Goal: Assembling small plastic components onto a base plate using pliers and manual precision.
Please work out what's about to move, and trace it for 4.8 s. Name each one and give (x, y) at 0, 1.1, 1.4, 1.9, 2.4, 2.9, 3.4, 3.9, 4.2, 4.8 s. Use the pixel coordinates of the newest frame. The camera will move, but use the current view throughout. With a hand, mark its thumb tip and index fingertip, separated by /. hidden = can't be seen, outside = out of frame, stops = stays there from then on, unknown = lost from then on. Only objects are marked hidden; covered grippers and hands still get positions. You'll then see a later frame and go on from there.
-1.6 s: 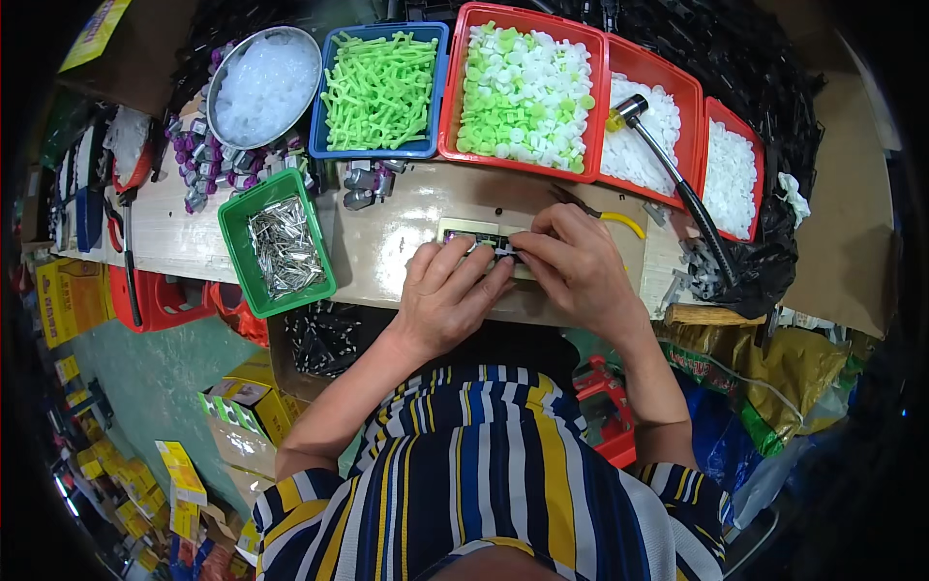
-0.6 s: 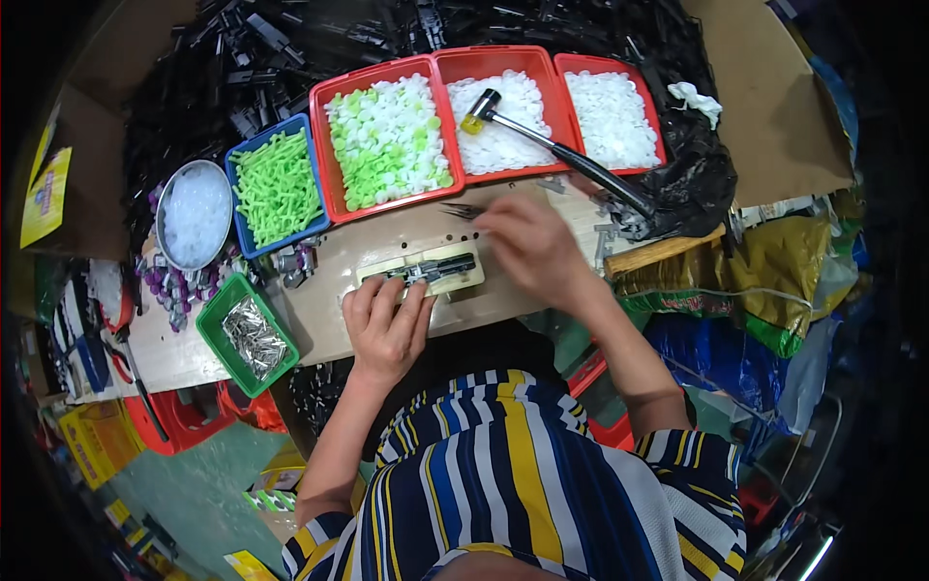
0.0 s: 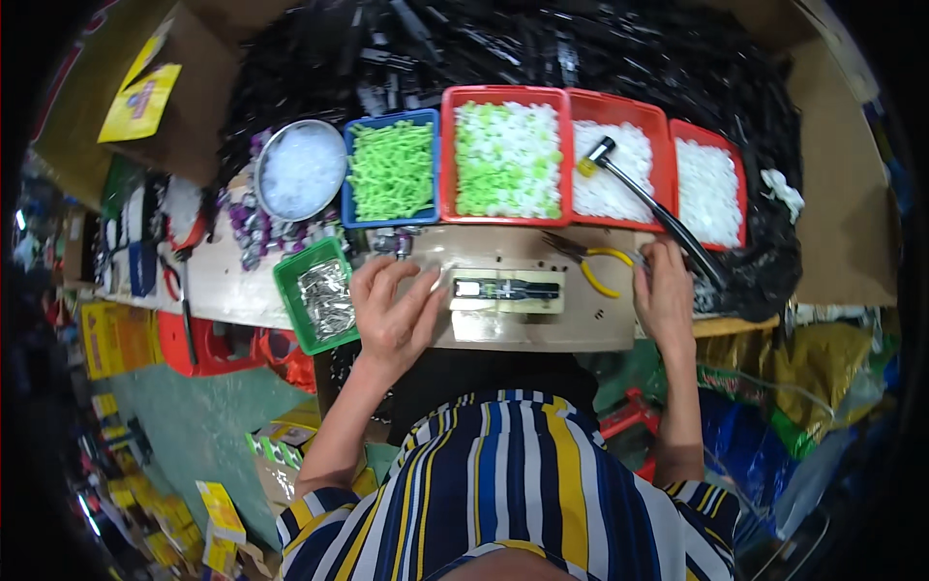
green plastic lever: hidden hidden hidden (356, 149) (298, 171) (403, 219) (471, 240) (472, 250) (475, 249) (480, 262)
flat grey plastic piece: (646, 261) (636, 255) (633, 255) (637, 255) (640, 259) (509, 255) (513, 257) (509, 261) stops
left hand: (432, 289)/(434, 272) (415, 177)/(416, 168) (416, 188)/(424, 169) (357, 158)/(355, 139) (301, 179)/(294, 163) (386, 235)/(384, 203) (455, 256)/(456, 222) (462, 259)/(462, 238) (471, 260)/(471, 244) (482, 271)/(483, 252)
right hand: (645, 263)/(648, 252) (640, 265)/(645, 255) (641, 265)/(646, 254) (645, 266)/(650, 255) (642, 267)/(646, 256) (521, 264)/(521, 244) (522, 270)/(524, 248) (521, 274)/(522, 253) (526, 280)/(523, 261) (519, 293)/(520, 258)

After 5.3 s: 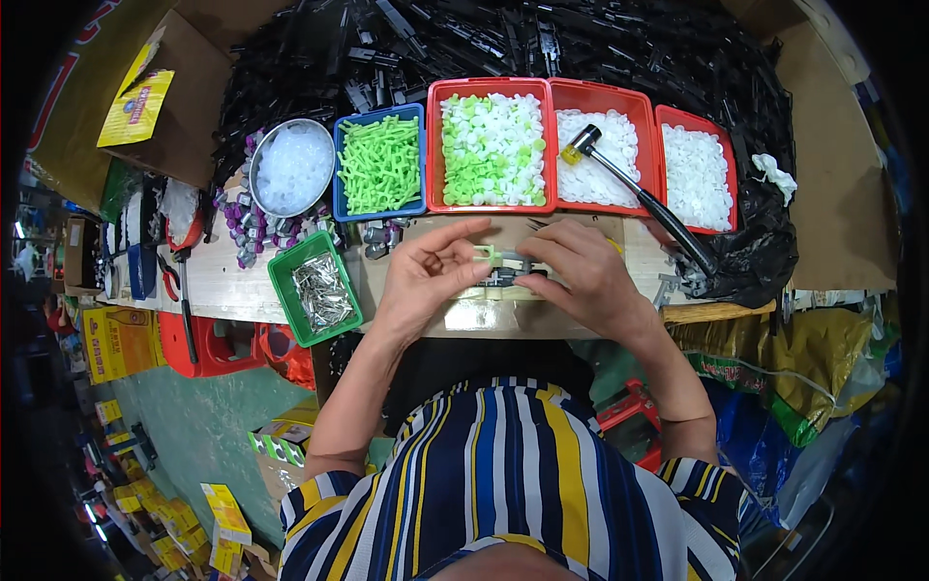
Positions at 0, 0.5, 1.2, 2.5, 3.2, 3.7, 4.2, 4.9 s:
yellow-handled needle-nose pliers: (615, 245) (615, 245) (615, 245) (577, 242) stops
flat grey plastic piece: (517, 260) (515, 271) (523, 280) (530, 277) (530, 277) (530, 277) hidden hidden
long black plastic cover: hidden hidden hidden hidden (739, 145) (616, 173) (521, 267) (489, 278)
left hand: (486, 262)/(489, 231) (485, 270)/(485, 256) (495, 309)/(494, 283) (488, 314)/(491, 292) (460, 312)/(468, 291) (545, 285)/(534, 232) (476, 261)/(486, 254) (419, 270)/(410, 249)
right hand: (523, 283)/(526, 251) (526, 290)/(525, 256) (545, 296)/(544, 268) (591, 275)/(595, 251) (733, 151)/(745, 148) (599, 213)/(588, 194) (567, 263)/(574, 217) (521, 295)/(518, 265)

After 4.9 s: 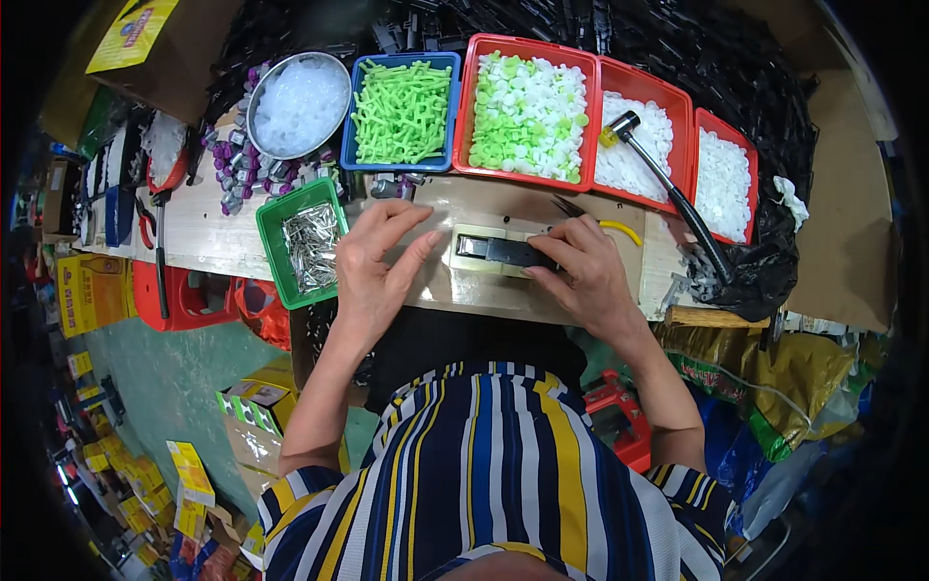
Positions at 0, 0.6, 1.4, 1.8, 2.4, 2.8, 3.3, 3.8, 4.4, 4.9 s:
mallet with yellow and black head: (671, 187) (671, 187) (680, 232) (595, 295) (616, 289) (601, 292) (570, 275) (584, 269) (587, 296) (633, 298)
long black plastic cover: (505, 251) (518, 251) (521, 249) (520, 246) (520, 247) (509, 242) (505, 239) (513, 244) (511, 246) (526, 246)
left hand: (433, 234)/(425, 209) (507, 282)/(511, 252) (504, 272)/(514, 249) (501, 274)/(512, 246) (504, 273)/(515, 248) (510, 288)/(522, 252) (523, 290)/(530, 262) (502, 283)/(511, 259) (496, 276)/(504, 254) (514, 277)/(517, 249)
right hand: (536, 274)/(538, 242) (536, 272)/(536, 238) (678, 281)/(686, 248) (618, 331)/(618, 289) (621, 322)/(620, 282) (613, 319)/(611, 278) (602, 301)/(593, 259) (607, 295)/(599, 255) (612, 318)/(603, 278) (641, 315)/(641, 280)

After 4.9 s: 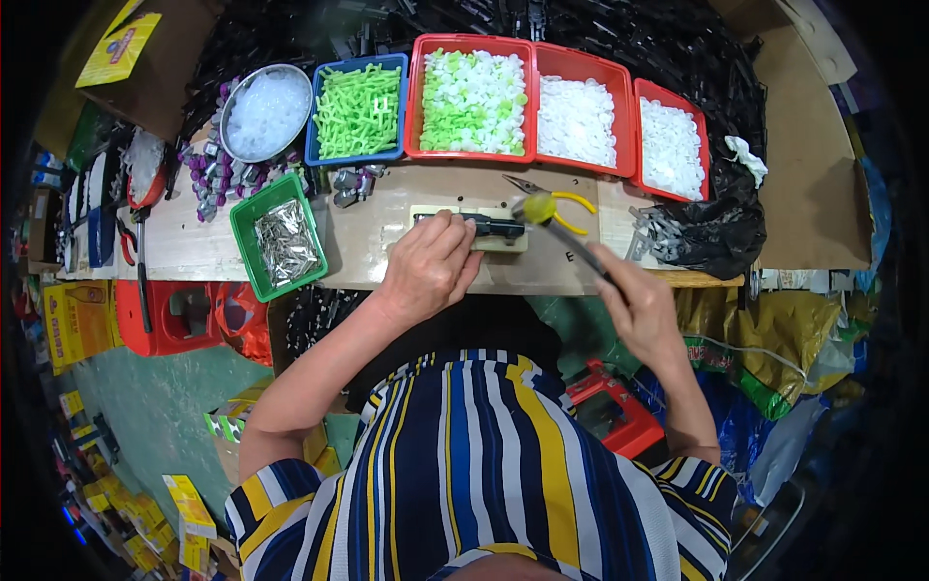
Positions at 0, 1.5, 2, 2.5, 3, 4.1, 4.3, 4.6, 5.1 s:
yellow-handled needle-nose pliers: (553, 198) (547, 230) (558, 261) (562, 278) (541, 260) (514, 277) (506, 256) (510, 260) (498, 258)
mallet with yellow and black head: (588, 257) (609, 148) stops
long black plastic housing: (480, 231) (472, 239) (468, 253) (466, 300) (465, 266) (429, 299) (411, 276) stops
long black plastic cover: (480, 224) (470, 234) (468, 249) (465, 299) (462, 262) (427, 295) (409, 273) stops
left hand: (473, 256)/(471, 227) (505, 245)/(487, 211) (498, 261)/(493, 252) (474, 263)/(491, 308) (471, 283)/(483, 289) (424, 304)/(445, 325) (452, 295)/(439, 271) (458, 293)/(445, 268) (445, 294)/(438, 287)
right hand: (602, 278)/(597, 243) (567, 245)/(555, 226) (577, 277)/(573, 267) (580, 284)/(581, 276) (554, 268)/(558, 259) (536, 280)/(538, 271) (528, 261)/(526, 253) (527, 269)/(526, 261) (524, 264)/(517, 255)

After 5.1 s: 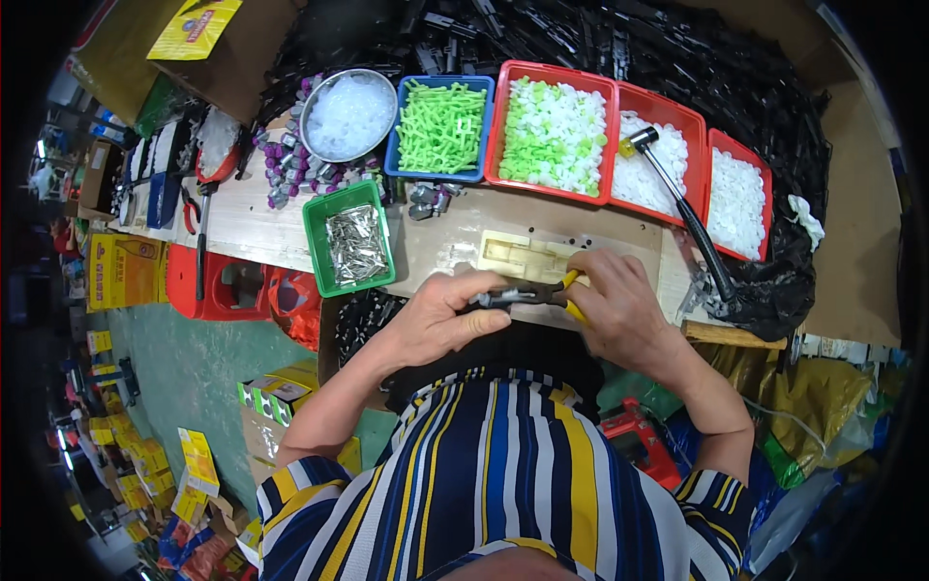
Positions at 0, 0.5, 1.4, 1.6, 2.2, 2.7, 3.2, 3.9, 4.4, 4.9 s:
yellow-handled needle-nose pliers: (562, 293) (635, 251) (629, 249) stops
long black plastic housing: hidden hidden (414, 4) (499, 114) (525, 257) stops
small silver motor with purple cap: hidden hidden hidden hidden hidden hidden (440, 202) (458, 205) (496, 219) (489, 231)
left hand: (508, 322)/(501, 313) (401, 362)/(403, 329) (387, 26)/(391, 16) (442, 118)/(454, 110) (495, 248)/(505, 234) (493, 254)/(494, 241) (466, 249)/(460, 222) (465, 239)/(441, 199) (463, 223)/(470, 184) (486, 247)/(489, 213)
right hand: (585, 303)/(580, 294) (640, 281)/(645, 255) (645, 294)/(647, 266) (609, 277)/(609, 251) (560, 280)/(550, 265) (562, 280)/(555, 268) (464, 217)/(452, 199) (466, 208)/(474, 204) (497, 209)/(495, 205) (505, 252)/(502, 222)

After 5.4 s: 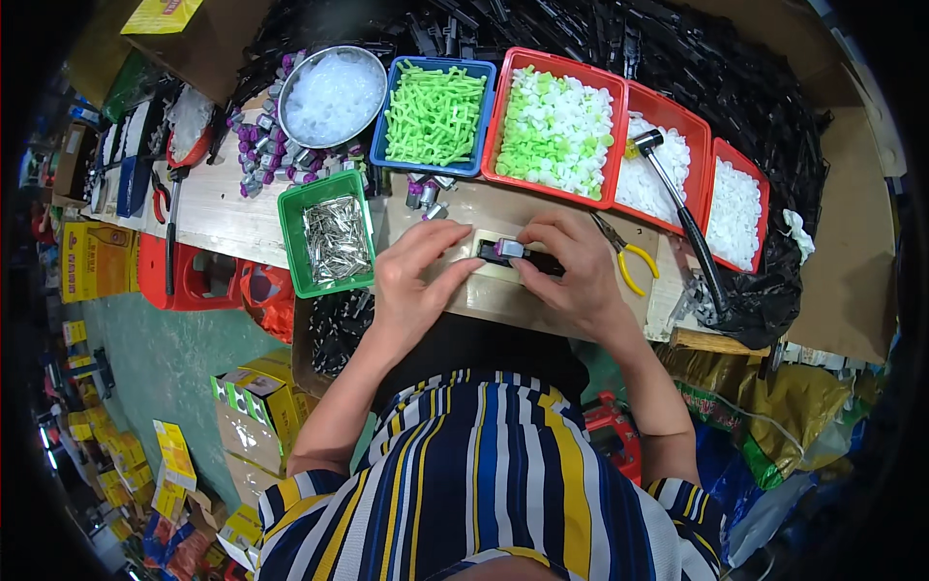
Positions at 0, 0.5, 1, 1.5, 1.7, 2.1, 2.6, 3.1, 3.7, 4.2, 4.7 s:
small silver motor with purple cap: (509, 248) (490, 252) (497, 254) (492, 253) (492, 253) (492, 253) (492, 253) (492, 253) (492, 253) hidden hidden
small white plastic gear: hidden hidden hidden hidden hidden hidden (512, 192) (478, 221) (490, 229) (499, 237) (515, 243)
thin metal axle pin: hidden hidden hidden hidden hidden hidden (426, 227) (468, 231) (481, 231) (493, 237) hidden
left hand: (475, 267)/(471, 232) (481, 278)/(485, 253) (488, 284)/(492, 255) (343, 243)/(338, 227) (348, 244)/(345, 235) (337, 234)/(333, 230) (420, 225)/(408, 228) (458, 236)/(450, 233) (465, 223)/(472, 227) (480, 219)/(489, 219) (498, 225)/(508, 227)
right hand: (517, 268)/(523, 243) (502, 266)/(508, 244) (514, 259)/(517, 239) (469, 124)/(471, 114) (515, 99)/(515, 87) (557, 163)/(557, 154) (518, 191)/(520, 183) (481, 230)/(484, 217) (511, 234)/(509, 224) (508, 238)/(507, 221) (523, 239)/(521, 226)

